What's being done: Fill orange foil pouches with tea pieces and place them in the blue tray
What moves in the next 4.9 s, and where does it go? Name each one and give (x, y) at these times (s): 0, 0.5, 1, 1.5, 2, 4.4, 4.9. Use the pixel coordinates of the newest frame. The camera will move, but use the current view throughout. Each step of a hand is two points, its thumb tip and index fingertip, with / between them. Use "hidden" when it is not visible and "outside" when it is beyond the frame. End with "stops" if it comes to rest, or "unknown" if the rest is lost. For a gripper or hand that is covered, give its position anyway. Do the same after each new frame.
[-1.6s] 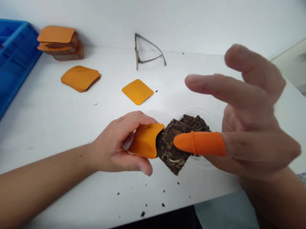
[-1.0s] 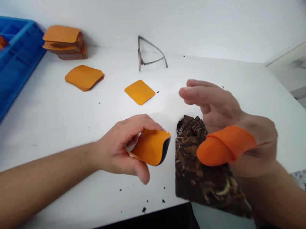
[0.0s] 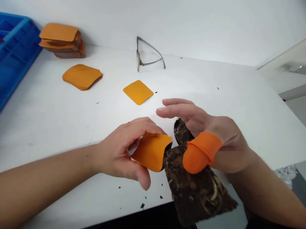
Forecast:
orange foil pouch: (151, 151) (151, 159) (147, 160) (144, 161) (135, 153) (145, 153) (146, 154)
dark square piece of pressed tea: (197, 184) (197, 193) (188, 193) (175, 182) (165, 147) hidden hidden
left hand: (152, 204)/(165, 139) (156, 215)/(168, 148) (156, 167)/(171, 146) (154, 165)/(173, 151) (153, 147)/(171, 139) (162, 169)/(163, 143) (165, 177)/(163, 145)
right hand: (190, 162)/(193, 174) (178, 161)/(179, 177) (176, 167)/(174, 175) (171, 172)/(162, 165) (167, 157)/(158, 146) unknown

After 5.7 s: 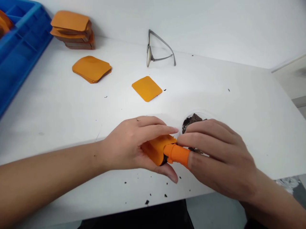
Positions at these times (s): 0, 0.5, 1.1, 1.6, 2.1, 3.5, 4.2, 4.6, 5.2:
orange foil pouch: (157, 149) (156, 147) (160, 148) (152, 145) (171, 134) hidden hidden hidden hidden
dark square piece of pressed tea: (164, 159) (166, 151) hidden hidden hidden hidden hidden hidden hidden
left hand: (177, 179)/(179, 136) (174, 168)/(179, 130) (173, 174)/(180, 129) (171, 151)/(178, 132) (157, 134)/(179, 120) (159, 127)/(164, 107) (160, 132)/(158, 131) (162, 132)/(154, 132) (165, 127)/(154, 133)
right hand: (184, 149)/(185, 162) (176, 157)/(182, 159) (184, 161)/(194, 174) (180, 142)/(170, 138) (192, 129)/(188, 131) unknown

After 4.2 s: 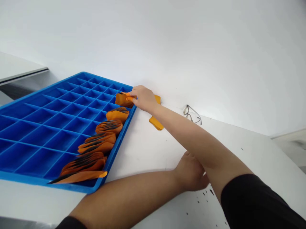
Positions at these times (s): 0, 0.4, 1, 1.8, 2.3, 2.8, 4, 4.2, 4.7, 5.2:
orange foil pouch: hidden hidden hidden hidden (124, 98) (145, 83) (199, 139) (188, 142) (188, 144) hidden
left hand: (210, 173)/(208, 171) (209, 173)/(205, 172) (215, 170)/(207, 173) (220, 174)/(211, 170) (216, 175)/(204, 168) (207, 167)/(208, 166) (196, 139)/(196, 143) (193, 142)/(194, 147) (192, 144)/(190, 148) (189, 143)/(184, 146)
right hand: (129, 96)/(127, 97) (136, 99)/(133, 99) (133, 100)/(131, 98) (126, 95)/(123, 101) (126, 96)/(124, 96) (145, 75)/(147, 76) (140, 94)/(137, 86) (120, 98)/(113, 89) (129, 90)/(127, 91) (128, 95)/(126, 95)

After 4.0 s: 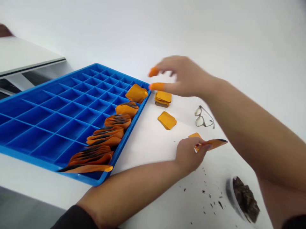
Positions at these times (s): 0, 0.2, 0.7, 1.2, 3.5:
orange foil pouch: (136, 93) (136, 93) (138, 91) (133, 93) (139, 86)
orange foil pouch: (212, 144) (198, 146) (198, 148) hidden (199, 148)
left hand: (209, 144)/(208, 148) (205, 146)/(205, 152) (203, 148)/(200, 152) (199, 147)/(194, 150) (203, 150)/(201, 155)
right hand: (153, 89)/(150, 80) (130, 92)/(124, 83) (140, 84)/(138, 85) (139, 89)/(137, 89) (143, 86)/(142, 81)

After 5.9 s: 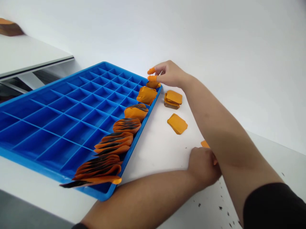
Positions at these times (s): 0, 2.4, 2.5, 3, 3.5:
orange foil pouch: (216, 162) hidden (227, 163) (235, 159) (230, 150)
left hand: (220, 164)/(213, 165) (222, 160)/(220, 167) (227, 159)/(224, 164) (235, 156)/(226, 158) (228, 148)/(221, 150)
right hand: (150, 81)/(148, 77) (150, 82)/(150, 83) (165, 78)/(164, 77) (275, 174)/(263, 156) (241, 151)/(237, 155)

